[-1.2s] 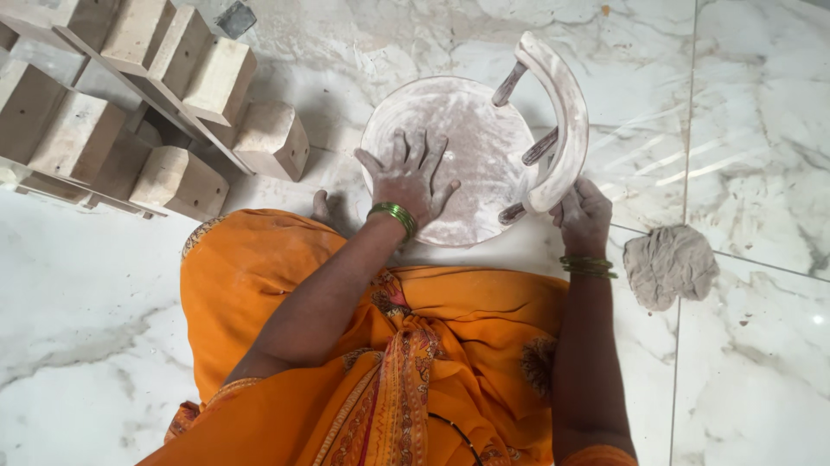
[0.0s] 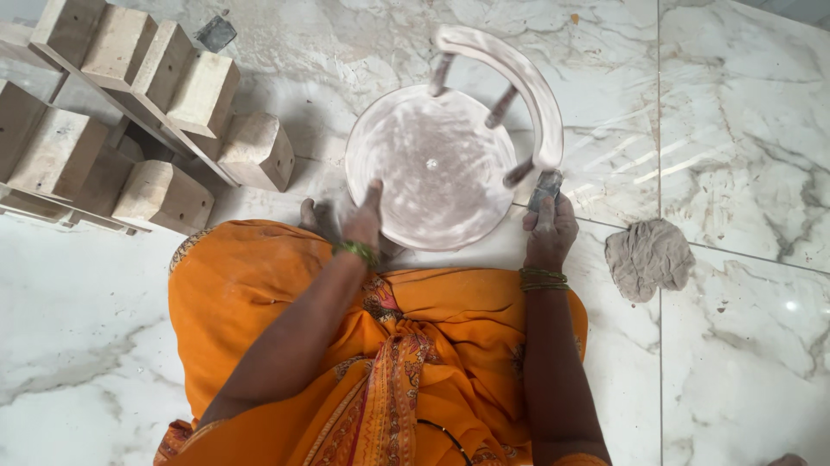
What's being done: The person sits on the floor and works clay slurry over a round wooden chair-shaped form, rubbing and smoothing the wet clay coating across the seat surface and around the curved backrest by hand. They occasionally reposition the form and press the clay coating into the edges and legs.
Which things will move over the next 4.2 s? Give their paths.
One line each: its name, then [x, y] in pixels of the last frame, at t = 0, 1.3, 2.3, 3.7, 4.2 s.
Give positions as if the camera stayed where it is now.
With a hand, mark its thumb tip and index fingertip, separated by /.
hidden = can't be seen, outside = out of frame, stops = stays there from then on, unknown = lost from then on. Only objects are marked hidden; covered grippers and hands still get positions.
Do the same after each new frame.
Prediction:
small grey sandpaper piece: [546, 192] [483, 141] [487, 134] [498, 152] [490, 153]
left hand: [378, 178]/[348, 203] [391, 190]/[379, 186] [388, 189]/[374, 178] [387, 188]/[368, 178] [385, 187]/[364, 176]
right hand: [549, 196]/[537, 193] [484, 140]/[478, 136] [496, 144]/[490, 134] [507, 156]/[501, 151] [497, 152]/[494, 152]

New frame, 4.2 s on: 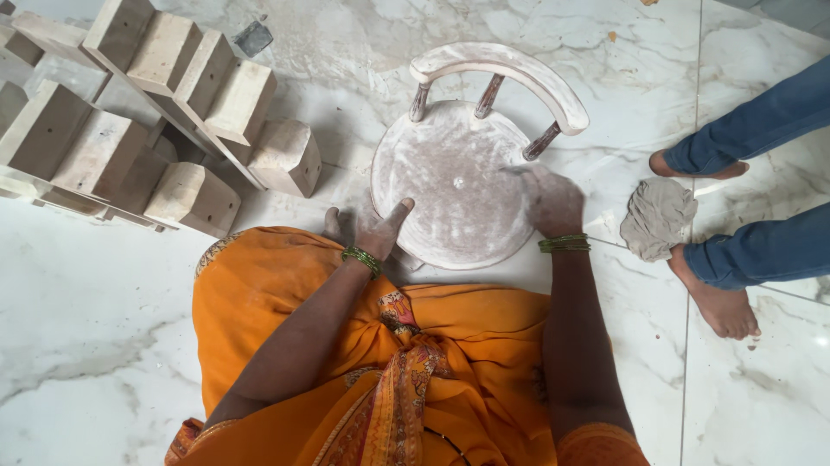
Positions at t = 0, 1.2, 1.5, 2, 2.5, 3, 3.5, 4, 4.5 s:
small grey sandpaper piece: [519, 172] [576, 176] [595, 177] hidden hidden hidden hidden hidden hidden
left hand: [411, 201]/[389, 187] [489, 250]/[534, 224] [404, 225]/[470, 250] [396, 228]/[390, 185] [437, 218]/[427, 193] stops
right hand: [526, 172]/[523, 172] [579, 180]/[570, 178] [591, 183]/[578, 176] [580, 189]/[566, 185] [543, 218]/[540, 218] [516, 224]/[525, 234] [528, 220]/[534, 220] [518, 229]/[518, 226] [506, 226]/[504, 227]

